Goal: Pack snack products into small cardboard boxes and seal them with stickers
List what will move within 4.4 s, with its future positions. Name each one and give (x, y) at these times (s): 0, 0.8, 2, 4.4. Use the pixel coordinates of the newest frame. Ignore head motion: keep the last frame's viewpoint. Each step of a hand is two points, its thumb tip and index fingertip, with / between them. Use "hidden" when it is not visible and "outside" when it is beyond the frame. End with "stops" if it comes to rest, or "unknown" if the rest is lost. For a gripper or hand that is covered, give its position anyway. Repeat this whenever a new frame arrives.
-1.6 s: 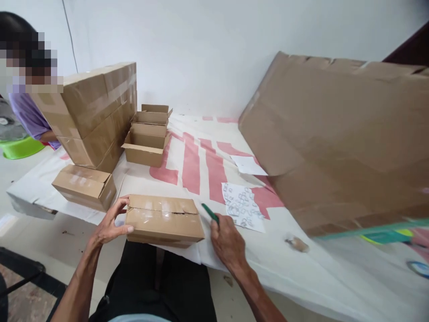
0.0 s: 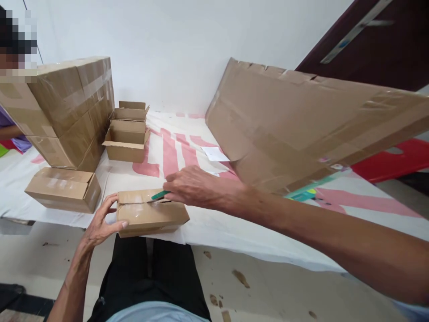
small cardboard box: (151, 213) (154, 206) (152, 208) (164, 211)
green utility knife: (163, 194) (207, 228) stops
green snack can: hidden hidden (151, 206) (152, 175)
left hand: (126, 221)/(124, 199) (133, 225)/(122, 183) (143, 217)/(126, 185) (125, 221)/(120, 193)
right hand: (159, 195)/(175, 198) (186, 207)/(181, 199) (169, 224)/(164, 217) (172, 175)/(150, 164)

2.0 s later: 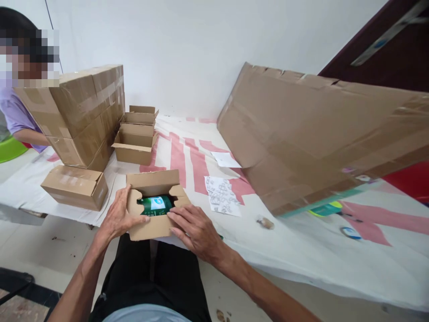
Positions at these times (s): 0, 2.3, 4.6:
small cardboard box: (156, 207) (166, 210) (166, 210)
green snack can: (156, 206) (157, 176) (150, 127)
left hand: (146, 216)/(132, 185) (129, 218)/(127, 192) (150, 145)/(147, 121)
right hand: (172, 225)/(167, 218) (177, 176)/(156, 165) unknown

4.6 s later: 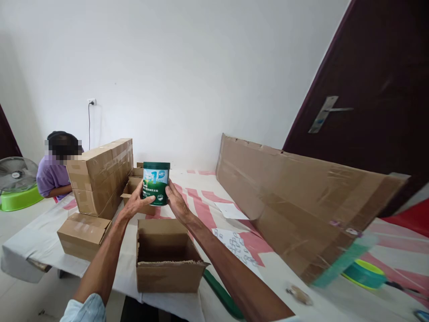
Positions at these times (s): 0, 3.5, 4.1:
small cardboard box: (169, 257) (136, 197) (141, 191)
green snack can: (156, 183) (148, 181) hidden
left hand: (155, 197)/(153, 179) (145, 212)/(142, 215) (148, 204)/(145, 206)

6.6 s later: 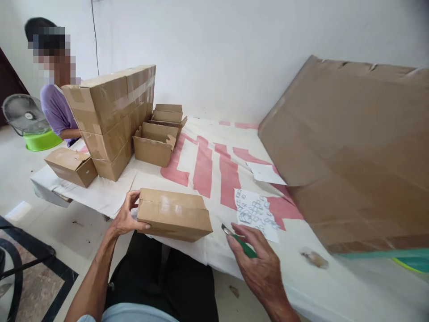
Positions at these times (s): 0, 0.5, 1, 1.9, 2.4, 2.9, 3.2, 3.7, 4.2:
small cardboard box: (174, 215) (180, 215) (189, 213) (180, 207) (175, 207) (178, 209) (179, 211) (180, 212) (180, 207)
green utility knife: (243, 244) (251, 254) stops
small white sticker: hidden hidden hidden (157, 196) (160, 193) (164, 194) (164, 194) (165, 195) (166, 187)
left hand: (151, 229)/(141, 194) (154, 230)/(149, 197) (170, 233)/(173, 189) (164, 226)/(164, 183) (170, 225)/(165, 189) (172, 225)/(163, 181) stops
right hand: (230, 236)/(229, 228) (209, 224)/(209, 215) (220, 224)/(223, 218) (225, 213)/(223, 207) (171, 189)/(164, 193) (168, 191)/(170, 197) (167, 190)/(169, 196) (168, 188)/(167, 194) (168, 180)/(169, 189)

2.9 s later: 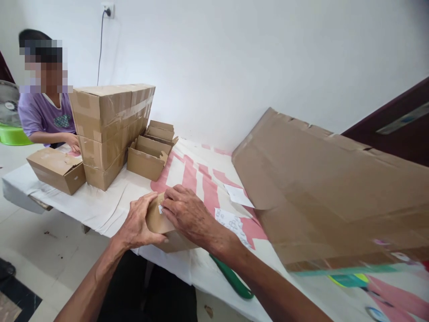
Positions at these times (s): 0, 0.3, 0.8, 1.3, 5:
small cardboard box: (171, 225) (171, 227) (172, 228) (171, 224) (155, 209)
small white sticker: (160, 209) (160, 209) (161, 210) (166, 203) (255, 242)
right hand: (164, 207)/(166, 213) (163, 206)/(164, 212) (164, 204)/(162, 210) (169, 197)/(169, 205) (259, 248)/(250, 242)

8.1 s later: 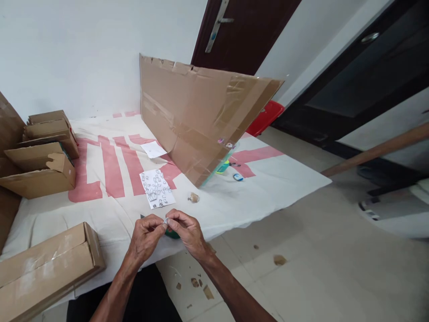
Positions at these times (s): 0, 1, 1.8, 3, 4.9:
small white sticker: (166, 222) (167, 196) (167, 196) (168, 196) hidden
left hand: (169, 224)/(170, 234) (149, 241)/(155, 245) stops
right hand: (168, 220)/(168, 226) (169, 196)/(169, 200) (169, 197)/(170, 199) (170, 197)/(168, 199) (191, 197)/(190, 190)

